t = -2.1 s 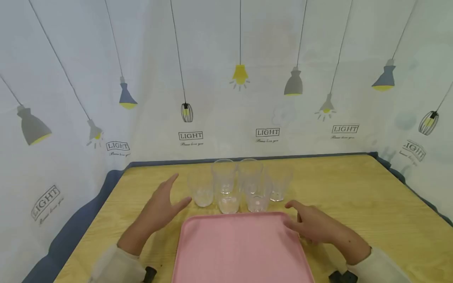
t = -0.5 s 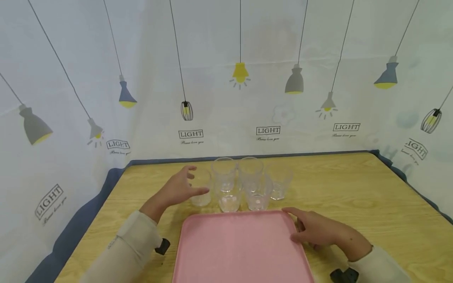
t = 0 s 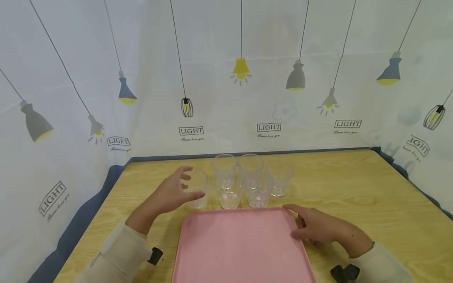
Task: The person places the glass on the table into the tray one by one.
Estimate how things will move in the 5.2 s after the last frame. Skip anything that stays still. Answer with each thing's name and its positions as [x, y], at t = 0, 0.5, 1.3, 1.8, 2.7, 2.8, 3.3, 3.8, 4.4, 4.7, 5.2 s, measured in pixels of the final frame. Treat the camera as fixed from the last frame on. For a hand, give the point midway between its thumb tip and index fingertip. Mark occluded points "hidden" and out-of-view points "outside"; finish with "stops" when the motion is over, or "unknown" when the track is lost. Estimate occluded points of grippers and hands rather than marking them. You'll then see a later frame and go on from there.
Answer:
clear glass tumbler: [196, 190] [200, 200] [199, 206] [201, 210] stops
left hand: [201, 178] [205, 187] [205, 194] [207, 197] [207, 201] stops

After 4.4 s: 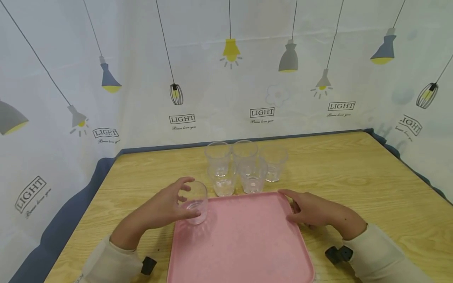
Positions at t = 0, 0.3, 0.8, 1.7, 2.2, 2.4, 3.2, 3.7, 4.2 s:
left hand: [200, 192] [200, 192] [202, 191] [216, 174] [220, 170] [221, 169] [221, 170] [222, 165] [222, 166]

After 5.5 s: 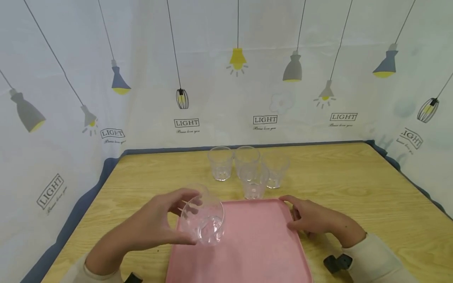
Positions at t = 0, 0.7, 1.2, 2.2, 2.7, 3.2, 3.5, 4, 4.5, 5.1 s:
clear glass tumbler: [205, 221] [197, 232] [195, 242] [191, 242] stops
left hand: [202, 213] [195, 223] [194, 228] [190, 230] [175, 189] [183, 198] [193, 199] [190, 207] stops

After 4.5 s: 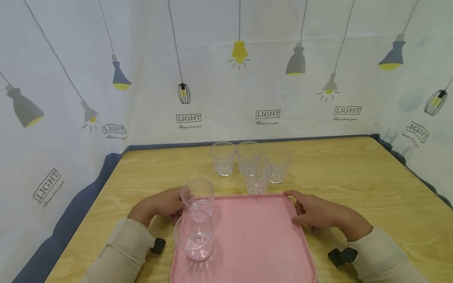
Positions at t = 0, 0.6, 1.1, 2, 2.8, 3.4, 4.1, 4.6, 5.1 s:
clear glass tumbler: [279, 166] [279, 166] [279, 166] [279, 166] [277, 165] [278, 166] [281, 169] [285, 173] [286, 174]
right hand: [284, 203] [283, 203] [287, 178] [281, 155] [278, 156] [279, 158] [283, 160] [284, 164] [284, 164]

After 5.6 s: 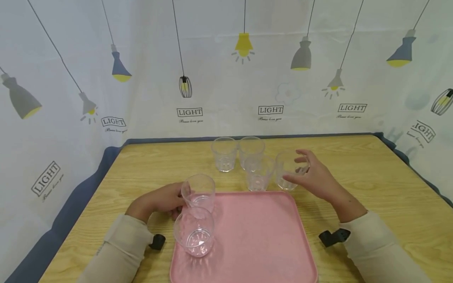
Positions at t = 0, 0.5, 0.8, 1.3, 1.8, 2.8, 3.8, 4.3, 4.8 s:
clear glass tumbler: [290, 170] [294, 170] [291, 174] [283, 179] [278, 182] [267, 188] [246, 192] [239, 196] [236, 196]
right hand: [288, 161] [290, 162] [288, 166] [279, 171] [274, 175] [264, 181] [243, 185] [236, 186] [233, 188]

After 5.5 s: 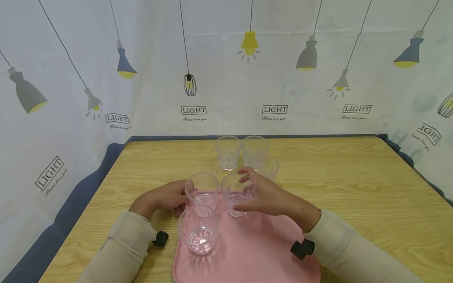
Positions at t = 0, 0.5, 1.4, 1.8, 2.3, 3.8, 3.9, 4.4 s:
right hand: [235, 187] [235, 185] [255, 172] [262, 164] stops

